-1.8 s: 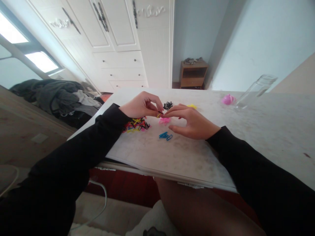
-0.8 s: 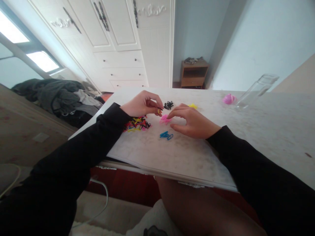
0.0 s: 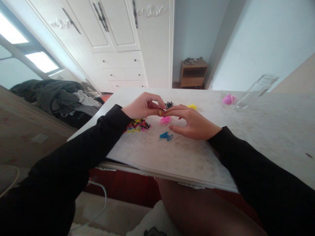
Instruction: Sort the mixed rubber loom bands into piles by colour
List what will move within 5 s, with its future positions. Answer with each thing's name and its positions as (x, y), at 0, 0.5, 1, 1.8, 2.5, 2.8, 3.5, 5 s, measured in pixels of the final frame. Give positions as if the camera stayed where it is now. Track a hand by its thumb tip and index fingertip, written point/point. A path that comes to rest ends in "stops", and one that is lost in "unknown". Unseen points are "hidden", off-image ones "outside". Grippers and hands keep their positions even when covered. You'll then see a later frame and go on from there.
small bunch of mixed loom bands: (161, 111) (162, 112) (161, 111) (163, 111) (166, 110) (168, 111) (170, 112) (168, 104)
red loom band: (163, 113) (163, 114) (176, 115) (195, 116) hidden hidden hidden hidden
red loom band: hidden hidden hidden hidden hidden hidden (170, 115) (202, 106)
left hand: (167, 116)/(163, 111) (168, 117)/(164, 110) (165, 113)/(162, 111) (163, 112)/(163, 112) (167, 110)/(166, 109) (167, 111)/(167, 113) (168, 112)/(170, 112) (168, 104)/(169, 106)

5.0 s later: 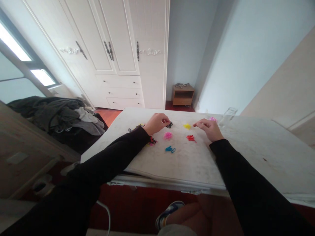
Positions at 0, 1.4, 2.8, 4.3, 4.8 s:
left hand: (169, 123)/(169, 125) (169, 123)/(172, 122) (156, 120)/(158, 121) (156, 121)/(159, 123) (157, 122)/(160, 123)
right hand: (195, 124)/(193, 127) (204, 122)/(202, 126) (201, 123)/(204, 129) stops

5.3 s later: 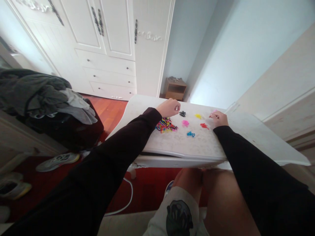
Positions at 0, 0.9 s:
left hand: (176, 110)/(178, 112) (170, 112)/(172, 113)

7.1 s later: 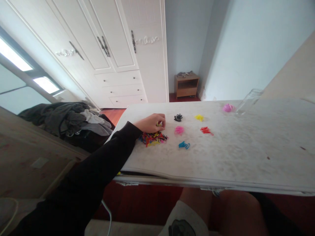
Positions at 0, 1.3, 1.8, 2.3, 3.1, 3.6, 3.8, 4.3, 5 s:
red loom band: hidden hidden hidden (169, 126) (175, 121) (182, 118) (182, 119) (181, 114) (182, 118)
left hand: (164, 129)/(162, 130) (163, 129)/(163, 130) (163, 125)/(163, 127) (170, 127)/(172, 121) (177, 123)/(178, 114) (182, 120)/(181, 115) (183, 121)/(182, 118) (179, 112)/(178, 113) (184, 119)/(180, 120)

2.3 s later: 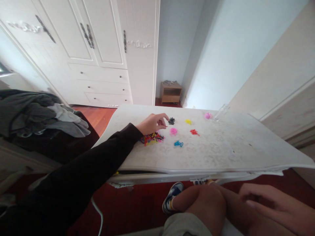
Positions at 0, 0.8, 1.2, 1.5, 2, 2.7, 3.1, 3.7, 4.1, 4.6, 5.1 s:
red loom band: (165, 127) (171, 122) (175, 121) (176, 122) (174, 118) (176, 121) (177, 123) (192, 128) hidden hidden hidden
left hand: (166, 128)/(168, 123) (172, 125)/(173, 117) (176, 122)/(175, 118) (177, 123)/(176, 121) (174, 115)/(172, 116) (178, 122)/(175, 123) (177, 122)/(175, 123) (165, 117)/(163, 117) (161, 116)/(159, 116) (150, 121)/(152, 122) (148, 124)/(152, 124)
right hand: (243, 198)/(242, 204) (193, 133)/(194, 135) (175, 122)/(175, 122) (177, 123)/(175, 124) (175, 120)/(174, 120) (177, 121)/(176, 122) (178, 122)/(176, 123) (194, 129)/(193, 129) (192, 126)/(191, 127) (192, 122)/(195, 126) (191, 123)/(193, 127)

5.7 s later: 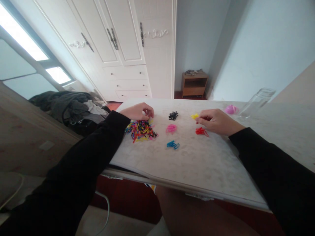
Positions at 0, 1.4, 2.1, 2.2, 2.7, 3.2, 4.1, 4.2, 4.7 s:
yellow loom band: (151, 120) (167, 118) (174, 125) (174, 125) (177, 126) (198, 111) (197, 116) stops
blue loom band: hidden (165, 120) (172, 126) (172, 126) (172, 127) (174, 138) hidden hidden hidden
left hand: (147, 119)/(152, 119) (167, 121)/(163, 115) (176, 128)/(171, 121) (176, 129)/(170, 121) (175, 129)/(169, 122) (175, 140)/(171, 133) (159, 109)/(155, 108) (156, 110)/(153, 109) (147, 117)/(149, 116)
right hand: (197, 120)/(199, 126) (188, 122)/(187, 123) (176, 127)/(176, 130) (176, 127)/(176, 130) (180, 127)/(180, 130) (197, 111)/(199, 113) (198, 117)/(198, 117) (198, 117)/(198, 116) (201, 114)/(200, 115)

